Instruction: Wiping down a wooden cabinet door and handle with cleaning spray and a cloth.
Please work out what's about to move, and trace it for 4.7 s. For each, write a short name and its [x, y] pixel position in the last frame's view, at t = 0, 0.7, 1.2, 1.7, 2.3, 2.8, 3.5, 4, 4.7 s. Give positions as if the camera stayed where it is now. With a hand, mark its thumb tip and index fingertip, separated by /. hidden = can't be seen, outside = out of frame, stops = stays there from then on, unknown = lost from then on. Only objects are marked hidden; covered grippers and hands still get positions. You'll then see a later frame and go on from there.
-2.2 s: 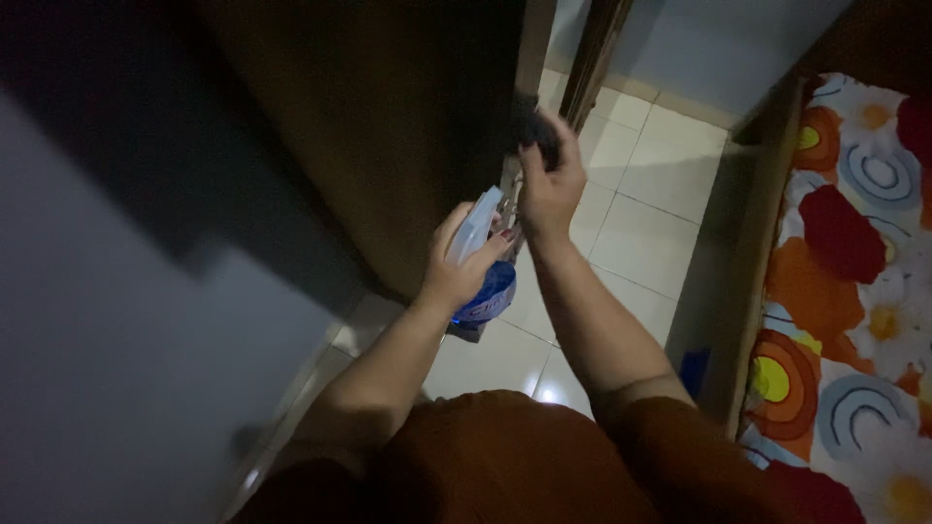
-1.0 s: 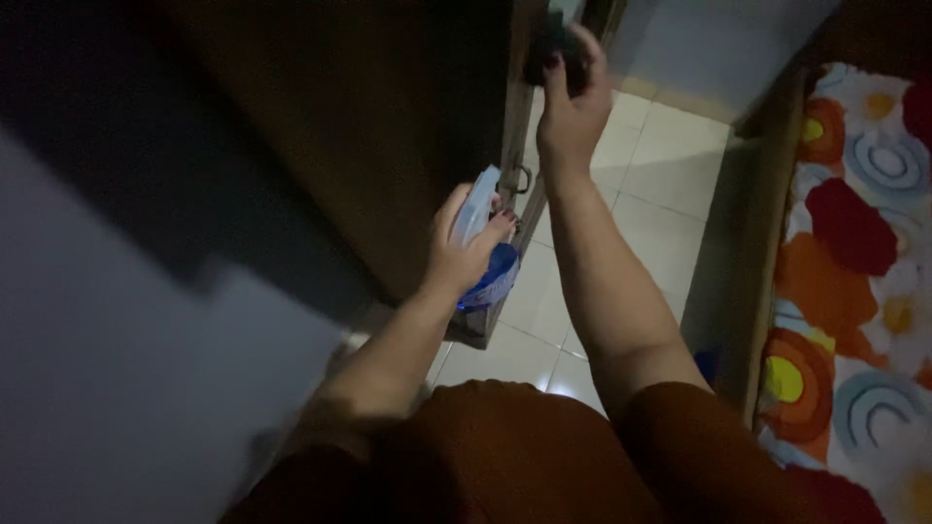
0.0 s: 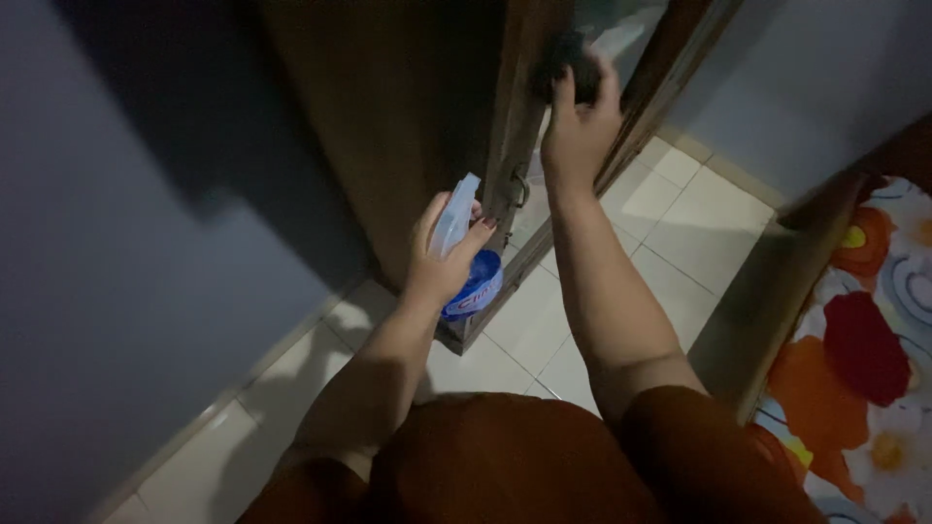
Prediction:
blue spray bottle: [466, 261] [448, 250] [451, 248] [451, 247] [455, 251] [454, 261] [452, 271] stops
dark cleaning cloth: [569, 68] [562, 29] [522, 163] [587, 25] [509, 156] [518, 190] [535, 162] [494, 217] [533, 180]
left hand: [490, 222]/[478, 212] [476, 213]/[463, 198] [483, 216]/[472, 201] [482, 214]/[471, 201] [485, 221]/[476, 207] [481, 228]/[472, 214] [482, 239]/[471, 225] stops
right hand: [562, 73]/[583, 47] [554, 37]/[574, 1] [514, 170]/[532, 153] [577, 32]/[600, 2] [503, 169]/[520, 147] [513, 187]/[532, 172] [531, 160]/[546, 145] [492, 224]/[504, 206] [533, 176]/[538, 168]

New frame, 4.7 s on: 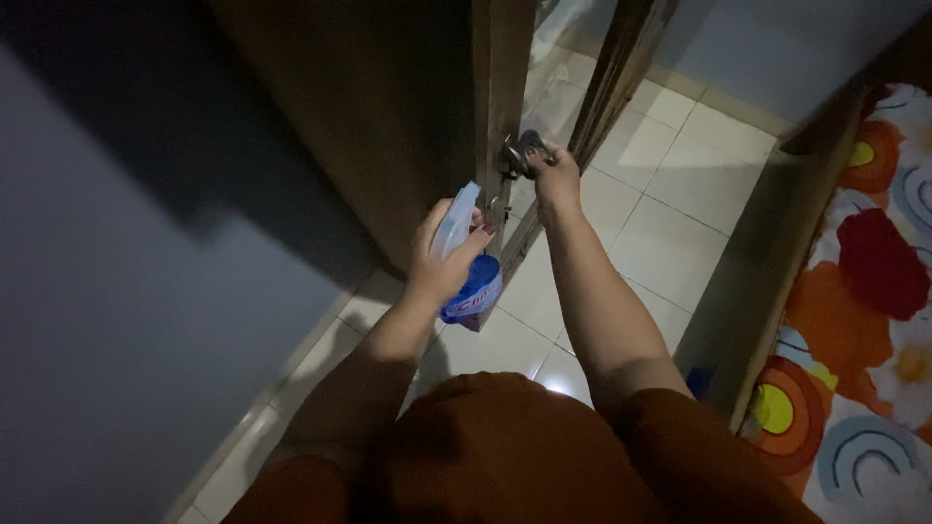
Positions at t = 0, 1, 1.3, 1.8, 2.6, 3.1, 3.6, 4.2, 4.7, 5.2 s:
blue spray bottle: [466, 266] [475, 283] [476, 293] [468, 298] [466, 305] [469, 315] [477, 312] [474, 294] [476, 283] [474, 286]
dark cleaning cloth: [529, 153] [503, 216] [495, 228] [491, 230] [486, 249] [505, 213] [496, 233] [498, 214] [524, 95] [507, 144]
left hand: [488, 231]/[478, 215] [489, 246]/[477, 237] [491, 263]/[481, 251] [485, 268]/[471, 255] [482, 281]/[473, 270] [489, 288]/[479, 279] [494, 286]/[483, 275] [490, 266]/[480, 257] [492, 246]/[481, 235] [492, 248]/[480, 241]
right hand: [529, 149]/[532, 139] [496, 215]/[505, 196] [494, 230]/[499, 217] [488, 239]/[499, 225] [486, 252]/[494, 239] [509, 219]/[515, 211] [496, 243]/[500, 229] [497, 219]/[500, 201] [516, 99]/[528, 78] [503, 141]/[513, 121]

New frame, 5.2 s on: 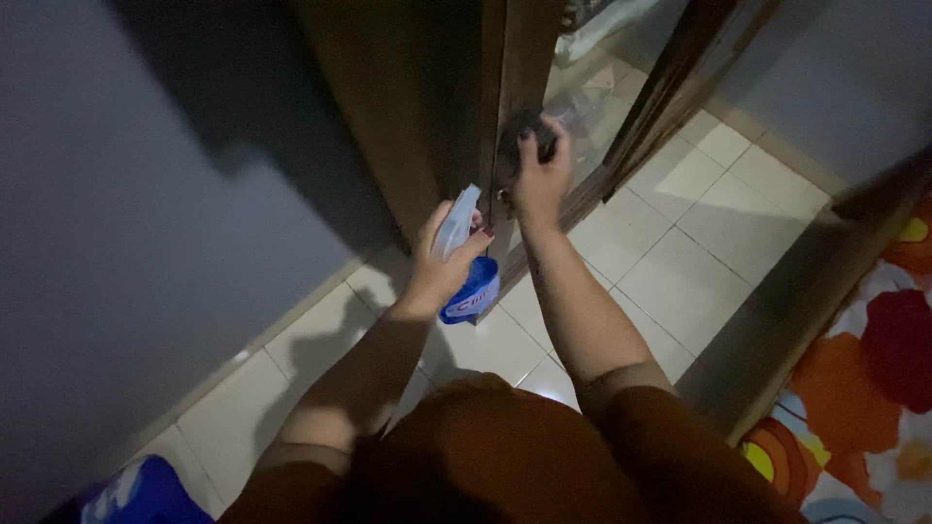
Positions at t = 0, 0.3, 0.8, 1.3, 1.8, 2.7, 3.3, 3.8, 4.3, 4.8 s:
blue spray bottle: [465, 266] [467, 262] [465, 266] [475, 249] [457, 219] stops
dark cleaning cloth: [529, 137] [536, 60] [529, 109] [516, 100] outside outside [510, 112] [517, 24] [531, 98] [515, 29]
left hand: [489, 233]/[480, 225] [491, 228]/[479, 213] [486, 229]/[475, 215] [497, 210]/[482, 196] [482, 179]/[468, 165] [485, 180]/[474, 166] [482, 178]/[468, 163] [480, 183]/[467, 170] stops
right hand: [525, 132]/[539, 115] [528, 61]/[544, 33] [528, 111]/[540, 88] [508, 112]/[518, 85] outside outside [510, 131]/[508, 105] [511, 54]/[520, 11] [528, 95]/[541, 73] [507, 50]/[519, 14]

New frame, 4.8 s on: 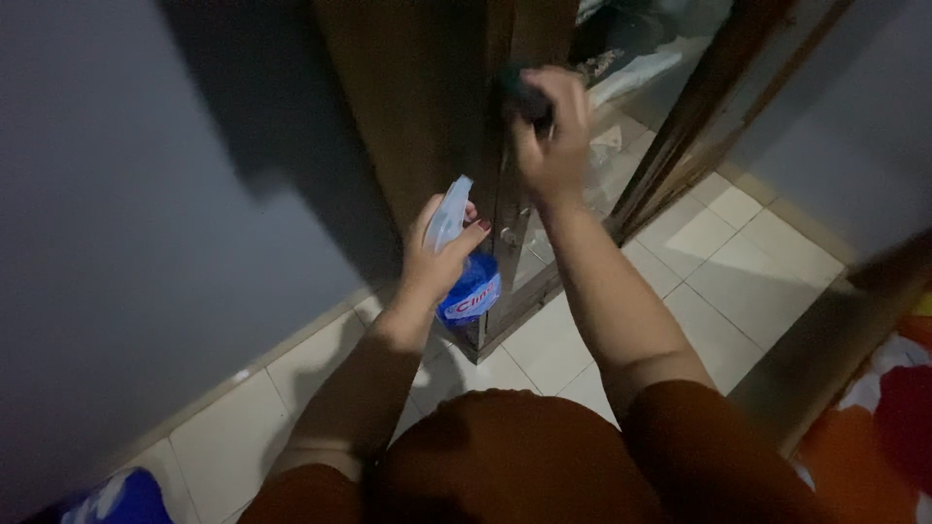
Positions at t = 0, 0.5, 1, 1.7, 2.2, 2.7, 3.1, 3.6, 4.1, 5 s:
dark cleaning cloth: [524, 93] [586, 33] [508, 171] [512, 181] [522, 134] [561, 148] [527, 164] [550, 115] [534, 203] [517, 205]
left hand: [486, 225]/[473, 213] [487, 229]/[475, 215] [482, 226]/[470, 212] [481, 224]/[468, 210] [481, 226]/[470, 212] [482, 238]/[471, 226] [479, 236]/[468, 225] [480, 242]/[470, 227] [486, 241]/[476, 227] [499, 247]/[493, 236]
right hand: [517, 110]/[528, 82] [570, 35]/[598, 12] [510, 181]/[520, 160] [511, 195]/[523, 172] [512, 147]/[533, 123] [555, 148]/[570, 136] [520, 173]/[533, 151] [550, 113]/[572, 98] [529, 207]/[545, 194] [530, 212]/[521, 188]

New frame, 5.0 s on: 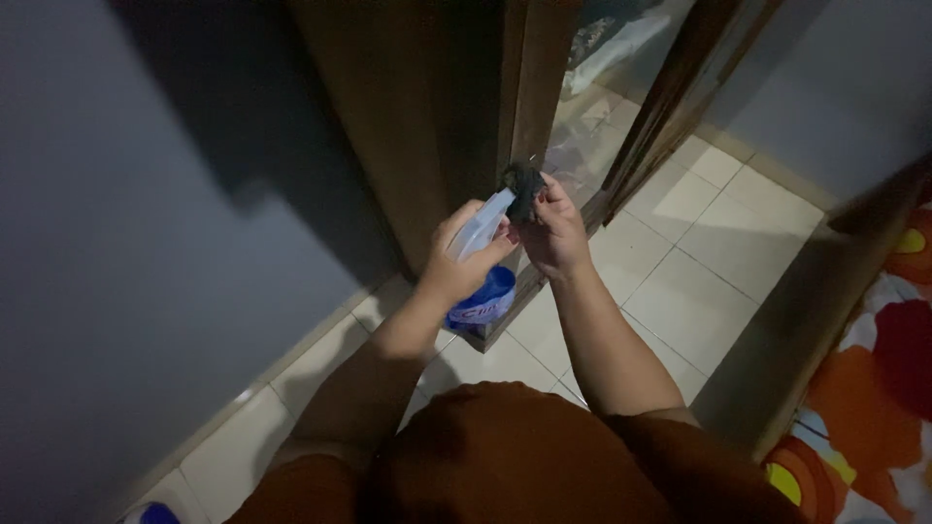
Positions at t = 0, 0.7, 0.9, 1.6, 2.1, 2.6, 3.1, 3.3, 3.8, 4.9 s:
blue spray bottle: [481, 272] [480, 274] [479, 275] [488, 258] [499, 247] [492, 238] [481, 240] [475, 246] [469, 260] [445, 292]
dark cleaning cloth: [524, 191] [539, 168] [551, 108] [543, 84] [591, 44] [545, 138] [539, 63] [526, 171] [525, 144] [524, 185]
left hand: [515, 237]/[506, 226] [512, 243]/[502, 226] [511, 241]/[499, 227] [514, 222]/[502, 212] [520, 211]/[508, 201] [515, 203]/[501, 189] [505, 206]/[490, 194] [502, 211]/[486, 199] [494, 229]/[481, 216] [472, 264]/[465, 248]
right hand: [539, 197]/[526, 173] [556, 172]/[556, 145] [549, 108]/[560, 88] [538, 100]/[554, 69] [578, 46]/[591, 23] [540, 149]/[551, 127] [539, 74]/[549, 48] [524, 177]/[534, 157] [521, 162]/[535, 137] [519, 190]/[531, 175]

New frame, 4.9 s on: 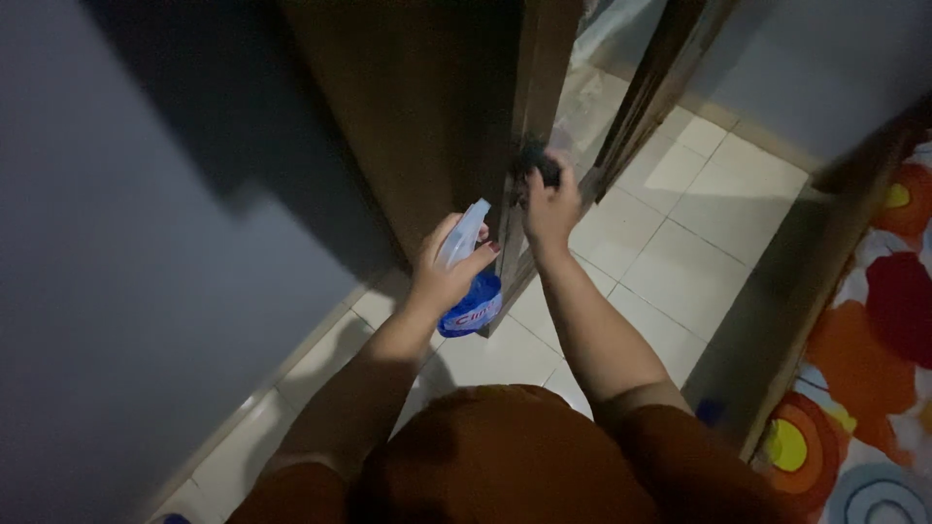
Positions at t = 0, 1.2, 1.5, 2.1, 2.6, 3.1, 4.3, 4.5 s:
blue spray bottle: [469, 278] [493, 311] [496, 310] [497, 308] [497, 307] [491, 310] stops
dark cleaning cloth: [536, 164] [527, 201] [520, 229] [524, 246] [521, 249] [537, 216] [536, 245] [536, 232]
left hand: [495, 248]/[485, 232] [509, 287]/[499, 273] [517, 291]/[504, 276] [517, 292]/[502, 273] [518, 290]/[504, 275] [510, 292]/[497, 278] [511, 302]/[500, 288] [510, 300]/[497, 288]
right hand: [532, 170]/[542, 154] [528, 208]/[535, 205] [518, 228]/[526, 218] [517, 245]/[525, 234] [514, 246]/[524, 235] [536, 217]/[548, 209] [537, 246]/[540, 239] [536, 237]/[544, 229]

